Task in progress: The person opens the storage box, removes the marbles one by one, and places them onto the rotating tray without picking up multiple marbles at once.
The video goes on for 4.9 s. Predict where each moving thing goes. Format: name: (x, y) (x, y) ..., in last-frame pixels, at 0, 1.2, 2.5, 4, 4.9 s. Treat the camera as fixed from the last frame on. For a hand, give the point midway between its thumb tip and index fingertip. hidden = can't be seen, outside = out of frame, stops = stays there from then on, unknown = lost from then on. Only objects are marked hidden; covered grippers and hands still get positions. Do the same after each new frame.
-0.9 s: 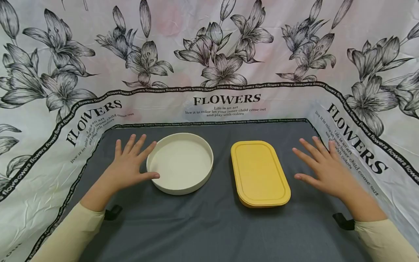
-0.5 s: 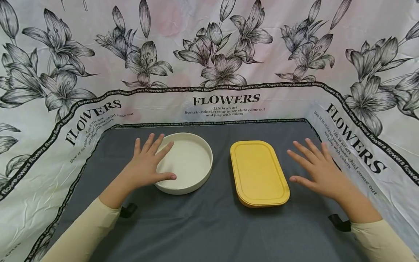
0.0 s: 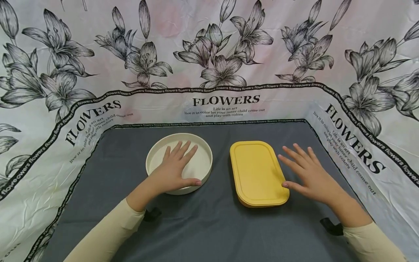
yellow storage box lid: (259, 173) (259, 173) (258, 173) (261, 166) (269, 148)
left hand: (203, 163) (237, 181) (246, 184) stops
right hand: (283, 170) (269, 186) (256, 196) (263, 187) (290, 160)

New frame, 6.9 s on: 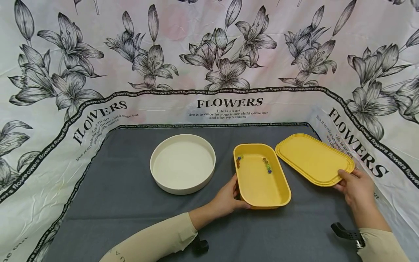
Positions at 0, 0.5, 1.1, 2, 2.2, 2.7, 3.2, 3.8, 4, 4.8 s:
yellow storage box lid: (314, 159) (311, 165) (307, 166) stops
left hand: (251, 186) (250, 185) (250, 185) (246, 182) (242, 181) (238, 171) (228, 163) (187, 154) (172, 153) (155, 161)
right hand: (339, 167) (333, 178) (333, 183) (326, 164) (317, 158) (300, 150) (281, 146) (258, 148) (253, 150) (244, 161)

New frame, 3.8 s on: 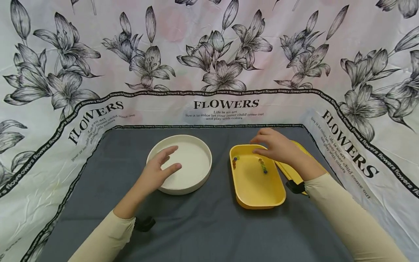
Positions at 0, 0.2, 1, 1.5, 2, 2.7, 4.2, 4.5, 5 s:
reddish glass marble: (234, 167) (234, 167) (234, 167) (234, 167) (234, 167) (235, 166) (201, 141) (185, 142) (175, 149)
left hand: (183, 155) (168, 154) (152, 162) (153, 167) (156, 170) stops
right hand: (254, 149) (249, 151) (240, 162) (239, 163) (238, 167) (237, 168) (205, 142) (191, 143) (182, 148)

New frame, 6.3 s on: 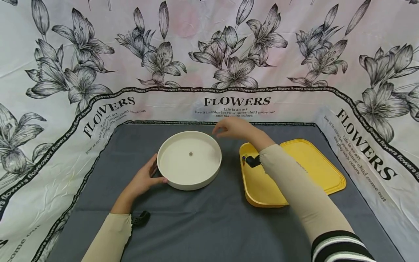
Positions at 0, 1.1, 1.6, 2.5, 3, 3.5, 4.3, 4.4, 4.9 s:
reddish glass marble: (244, 162) (244, 162) (244, 162) (244, 164) (244, 162) (246, 155) (237, 142) (234, 141) (221, 137)
right hand: (218, 136) (246, 150) (247, 160) (246, 166) (247, 162) (249, 153) (239, 141) (237, 141) (223, 136)

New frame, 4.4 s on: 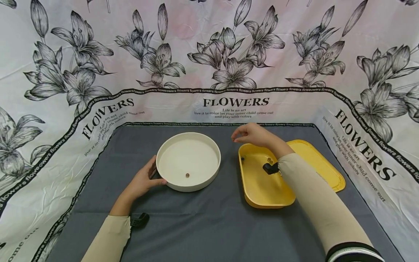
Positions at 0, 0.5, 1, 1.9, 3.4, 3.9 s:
reddish glass marble: (234, 140) (221, 137) (206, 136) (189, 145) (193, 177) (193, 177)
right hand: (236, 140) (222, 136) (208, 136) (193, 145) (220, 139) (238, 144)

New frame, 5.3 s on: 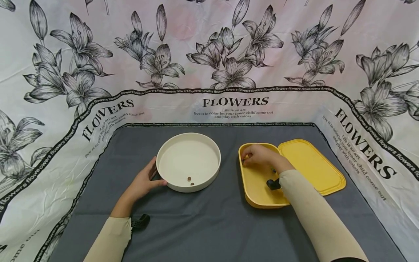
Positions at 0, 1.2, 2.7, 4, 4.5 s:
pale glass marble: (245, 158) (244, 156) (208, 136) (193, 151) (193, 151)
right hand: (245, 163) (246, 154) (210, 137) (196, 142) (207, 136)

